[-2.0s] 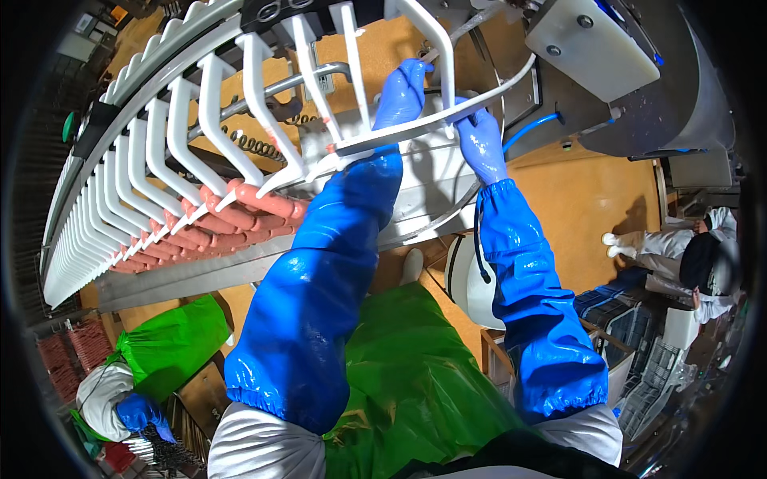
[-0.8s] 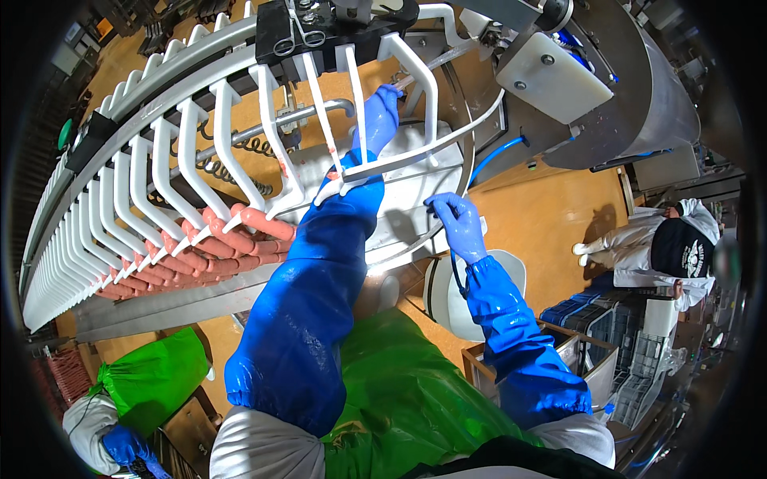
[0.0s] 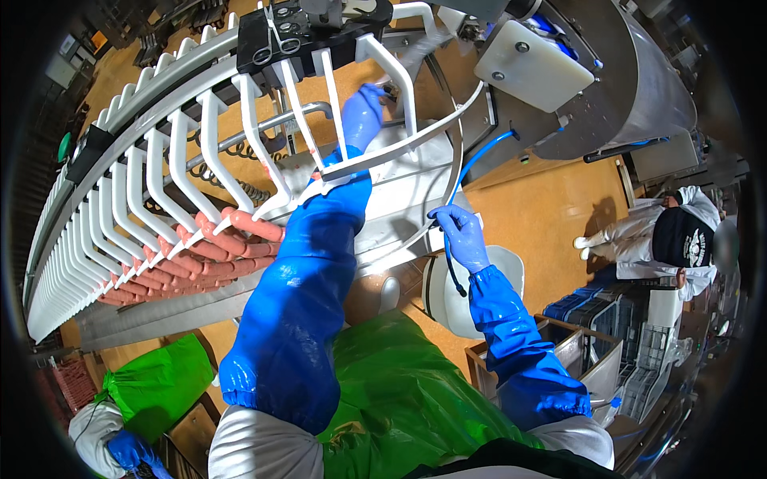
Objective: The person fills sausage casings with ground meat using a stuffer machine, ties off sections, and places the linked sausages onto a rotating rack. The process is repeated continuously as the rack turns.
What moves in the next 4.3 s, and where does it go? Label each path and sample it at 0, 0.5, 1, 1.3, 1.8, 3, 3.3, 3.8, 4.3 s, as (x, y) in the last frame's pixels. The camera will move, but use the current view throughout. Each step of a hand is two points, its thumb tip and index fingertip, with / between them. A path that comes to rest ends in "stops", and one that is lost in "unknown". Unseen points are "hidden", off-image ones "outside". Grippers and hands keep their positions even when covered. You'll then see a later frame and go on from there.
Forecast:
metal scissors: (274, 42) hidden hidden hidden hidden (373, 270) hidden hidden hidden
strip of clear empty casing: (413, 57) (342, 184) (312, 256) (287, 256) (270, 297) (347, 273) (350, 305) (344, 311) (353, 320)
left hand: (370, 97)/(374, 95) (301, 218)/(299, 211) (253, 302)/(256, 301) (246, 304)/(244, 297) (244, 302)/(240, 306) (354, 292)/(358, 281) (345, 311)/(346, 309) (346, 313)/(342, 309) (327, 302)/(329, 314)
right hand: (439, 214)/(433, 216) (479, 247)/(471, 246) (404, 294)/(401, 285) (379, 92)/(388, 54) (362, 24)/(364, 22) (396, 293)/(390, 284) (472, 71)/(463, 53) (402, 158)/(391, 128) (359, 327)/(365, 340)

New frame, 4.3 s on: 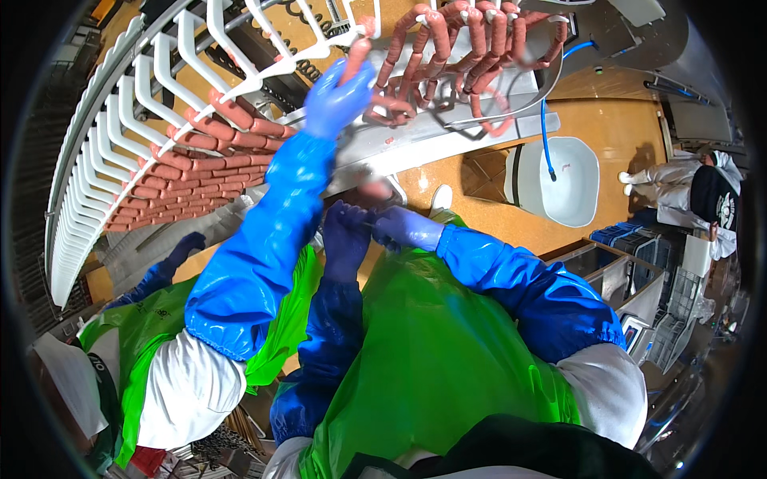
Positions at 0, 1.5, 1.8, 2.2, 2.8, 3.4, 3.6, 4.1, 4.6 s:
strip of clear empty casing: (369, 219) (624, 327) (602, 378) (589, 427) hidden hidden hidden hidden hidden
left hand: (340, 202)/(342, 215) (581, 328)/(582, 325) (596, 314)/(594, 313) (557, 286)/(551, 283) (562, 292)/(556, 285) (563, 296)/(552, 289) (557, 292)/(546, 283) (551, 187)/(543, 182) (543, 235)/(539, 236)
right hand: (377, 227)/(383, 242) (631, 331)/(630, 325) (614, 391)/(615, 383) (590, 419)/(587, 422) (560, 358)/(560, 358) (567, 389)/(567, 387) (573, 377)/(569, 377) (570, 256)/(562, 256) (530, 237)/(528, 229)

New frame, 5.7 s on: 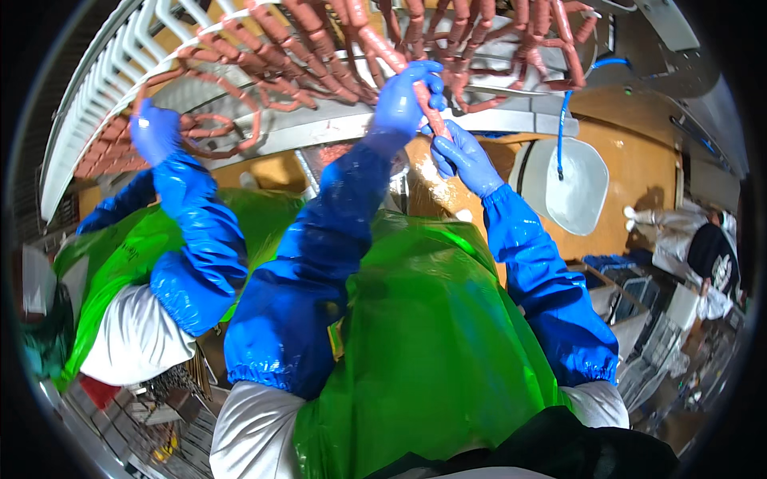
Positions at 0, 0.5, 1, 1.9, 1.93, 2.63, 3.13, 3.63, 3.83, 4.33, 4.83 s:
string of linked pink sausages: (389, 57) (389, 45) (367, 40) (400, 24) (401, 22) (456, 18) (450, 8) (457, 6) (457, 11) (456, 13) (464, 16)
left hand: (424, 70)/(437, 71) (435, 145)/(455, 117) (413, 116)/(417, 111) (398, 105)/(412, 99) (408, 108)/(426, 97) (523, 47)/(524, 48) (494, 55)/(485, 64) (516, 20)/(519, 10) (509, 43)/(509, 17) (398, 98)/(402, 90) (489, 54)/(490, 63)
right hand: (438, 138)/(427, 136) (443, 122)/(444, 146) (456, 108)/(448, 131) (449, 124)/(445, 114) (490, 99)/(493, 89) (527, 56)/(515, 53) (515, 48)/(504, 46) (521, 17)/(508, 14) (498, 29)/(485, 31) (512, 43)/(505, 56) (523, 42)/(511, 44)

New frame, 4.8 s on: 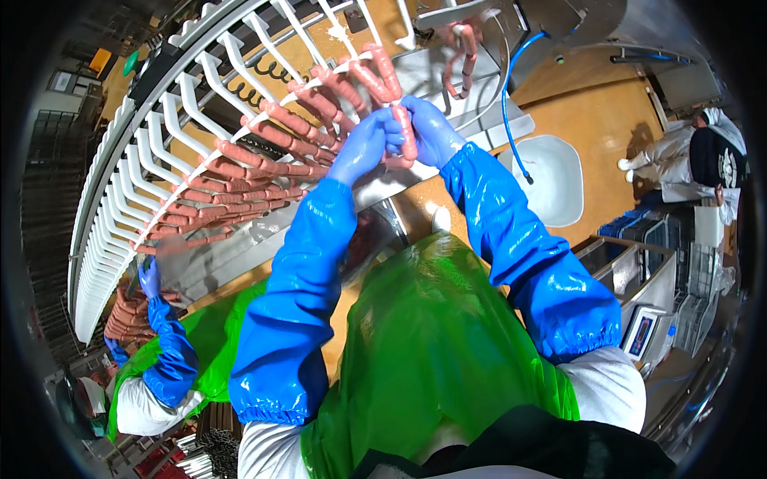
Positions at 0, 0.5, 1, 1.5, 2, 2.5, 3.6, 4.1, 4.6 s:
string of linked pink sausages: (314, 132) (307, 132) (263, 153) stops
string of linked pink sausages: (459, 57) (459, 57) (449, 63) (409, 81) (417, 74) (413, 73) (376, 72) (380, 83) (376, 91)
left hand: (382, 125)/(390, 130) (394, 130)/(382, 126) (408, 63)/(400, 46) (394, 102)/(399, 110) (397, 93)/(416, 93) (384, 97)/(387, 105) (366, 80)/(356, 78) (375, 163)/(374, 154) (354, 149)/(362, 152)
right hand: (403, 97)/(391, 109) (388, 109)/(388, 118) (449, 138)/(446, 144) (427, 127)/(409, 144) (428, 135)/(431, 134) (416, 165)/(414, 172) (407, 109)/(418, 131) (356, 135)/(372, 135) (325, 146)/(330, 145)

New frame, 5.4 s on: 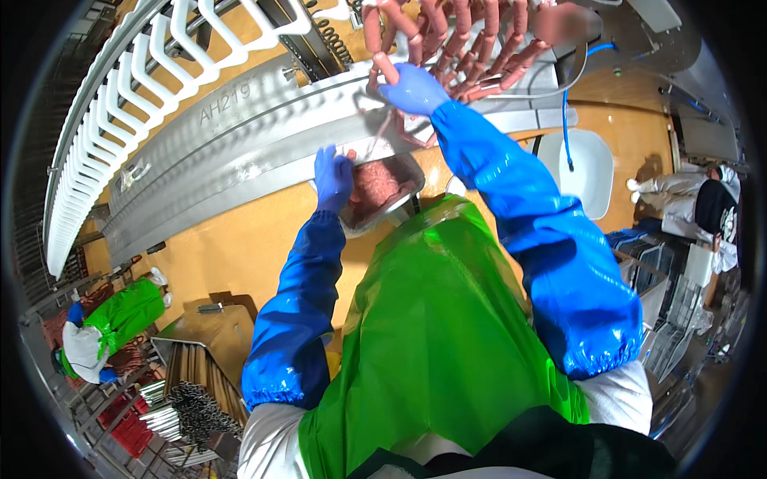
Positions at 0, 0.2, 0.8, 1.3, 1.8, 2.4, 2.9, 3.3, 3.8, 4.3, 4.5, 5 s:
string of linked pink sausages: (437, 50) (431, 53) (430, 53) (418, 47) (429, 45) (463, 46) (451, 48) (490, 35) (473, 38) (430, 50) (420, 49) (429, 46)
left hand: (348, 160)/(347, 158) (402, 139)/(402, 138) (395, 125)/(395, 130) (271, 128)/(264, 131) (269, 53)/(241, 41) (519, 56)/(514, 62) (511, 113)/(505, 105) (539, 111)/(535, 104) (507, 54)/(500, 53) (467, 103)/(469, 100) (477, 90)/(481, 90) (438, 118)/(442, 116)
right hand: (384, 87)/(391, 83) (381, 100)/(388, 115) (389, 101)/(384, 105) outside outside (613, 90)/(602, 78) (575, 43)/(569, 37) outside (555, 97)/(551, 113) (483, 71)/(485, 97) (470, 73)/(478, 100) (464, 76)/(470, 91)

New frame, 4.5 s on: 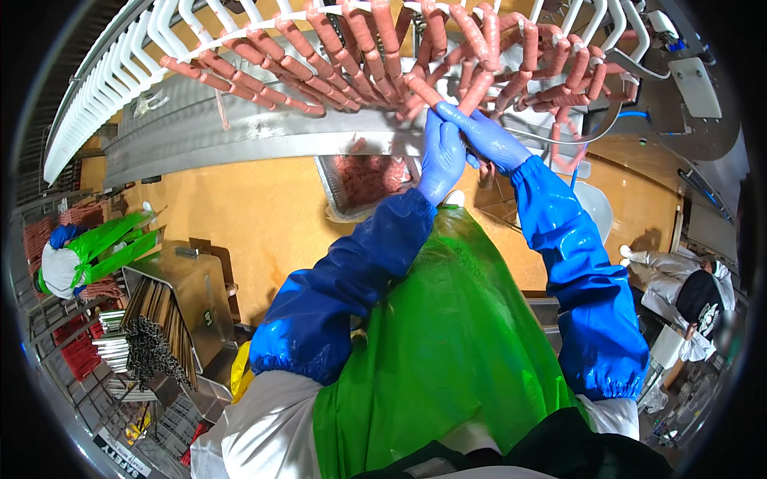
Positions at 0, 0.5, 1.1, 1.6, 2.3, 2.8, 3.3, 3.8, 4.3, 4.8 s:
string of linked pink sausages: (401, 66) (410, 64) (451, 70) (427, 65) (350, 67) (396, 58) (395, 64) (341, 67) (418, 63) (418, 63)
left hand: (458, 124)/(464, 124) (408, 143)/(414, 141) (476, 102)/(476, 111) (455, 132)/(448, 130) (156, 103)/(179, 115) (383, 118)/(383, 128) (391, 121)/(395, 132) (382, 129)/(385, 141) (372, 140)/(384, 148) (428, 130)/(438, 140)
right hand: (445, 107)/(453, 137) (443, 107)/(450, 123) (486, 114)/(472, 111) (461, 120)/(455, 116) outside outside outside (432, 76)/(436, 73) (593, 26)/(590, 14) (585, 20)/(579, 8)

